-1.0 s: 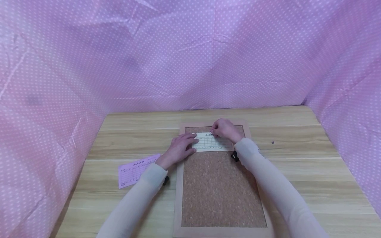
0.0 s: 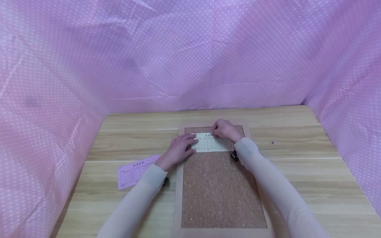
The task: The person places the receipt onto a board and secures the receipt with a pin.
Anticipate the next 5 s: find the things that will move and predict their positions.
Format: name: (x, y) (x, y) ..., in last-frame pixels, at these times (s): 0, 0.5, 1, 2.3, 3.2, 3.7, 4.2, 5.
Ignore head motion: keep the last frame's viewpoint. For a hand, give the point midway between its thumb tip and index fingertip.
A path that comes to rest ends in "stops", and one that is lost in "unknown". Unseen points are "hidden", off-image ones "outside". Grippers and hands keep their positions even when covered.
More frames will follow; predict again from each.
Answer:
right hand: (210, 133) (210, 133) (211, 133) (210, 134) (226, 137) (235, 143) (241, 155) (241, 164)

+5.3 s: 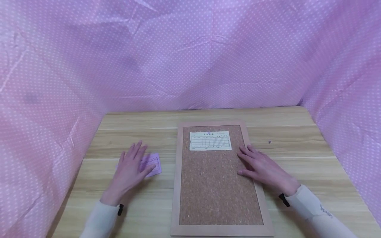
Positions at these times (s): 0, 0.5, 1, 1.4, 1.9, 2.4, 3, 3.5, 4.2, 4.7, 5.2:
left hand: (147, 158) (131, 160) (123, 164) (122, 167) (123, 172) (123, 171) (122, 170) (122, 170) (121, 164) (125, 161) (134, 160)

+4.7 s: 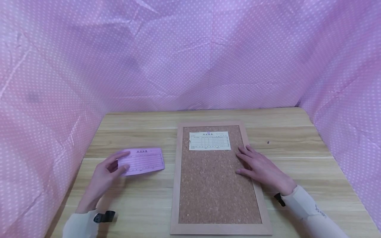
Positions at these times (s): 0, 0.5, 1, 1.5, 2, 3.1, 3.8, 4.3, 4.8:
pink receipt: (141, 161) (142, 160) (155, 158) (170, 156) (188, 155) (205, 155) (203, 153) (204, 155) (206, 159)
left hand: (125, 160) (134, 159) (146, 158) (161, 156) (177, 156) (194, 156) (187, 152) (185, 152) (188, 154)
right hand: (236, 163) (235, 161) (233, 158) (230, 155) (230, 150) (219, 144) (227, 146) (228, 151) (229, 154)

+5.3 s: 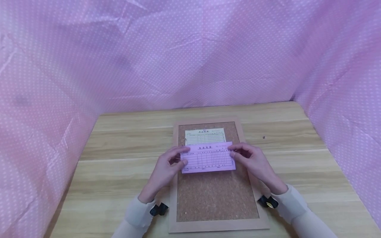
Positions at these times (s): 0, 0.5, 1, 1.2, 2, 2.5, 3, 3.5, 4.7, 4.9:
left hand: (187, 157) (190, 158) (190, 160) (191, 160) (193, 160) (193, 161) (194, 164) (193, 168) (189, 169) (189, 169)

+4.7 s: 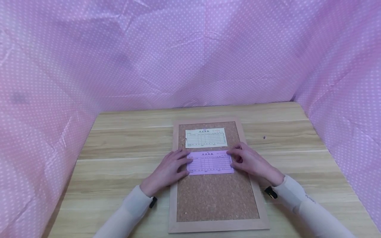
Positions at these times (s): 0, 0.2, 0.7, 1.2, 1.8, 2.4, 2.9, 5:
right hand: (229, 160) (233, 155) (253, 139) (262, 135) (269, 131) (267, 136) (265, 137) (264, 137)

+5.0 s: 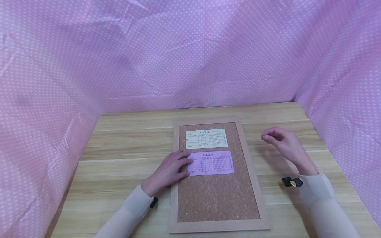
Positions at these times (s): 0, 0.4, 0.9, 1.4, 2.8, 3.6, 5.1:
small purple push pin: (262, 138) (259, 139) (255, 140) (248, 144) (226, 147) (221, 146) (210, 150)
right hand: (264, 137) (260, 138) (257, 139) (248, 144) (227, 148) (220, 148) (210, 150)

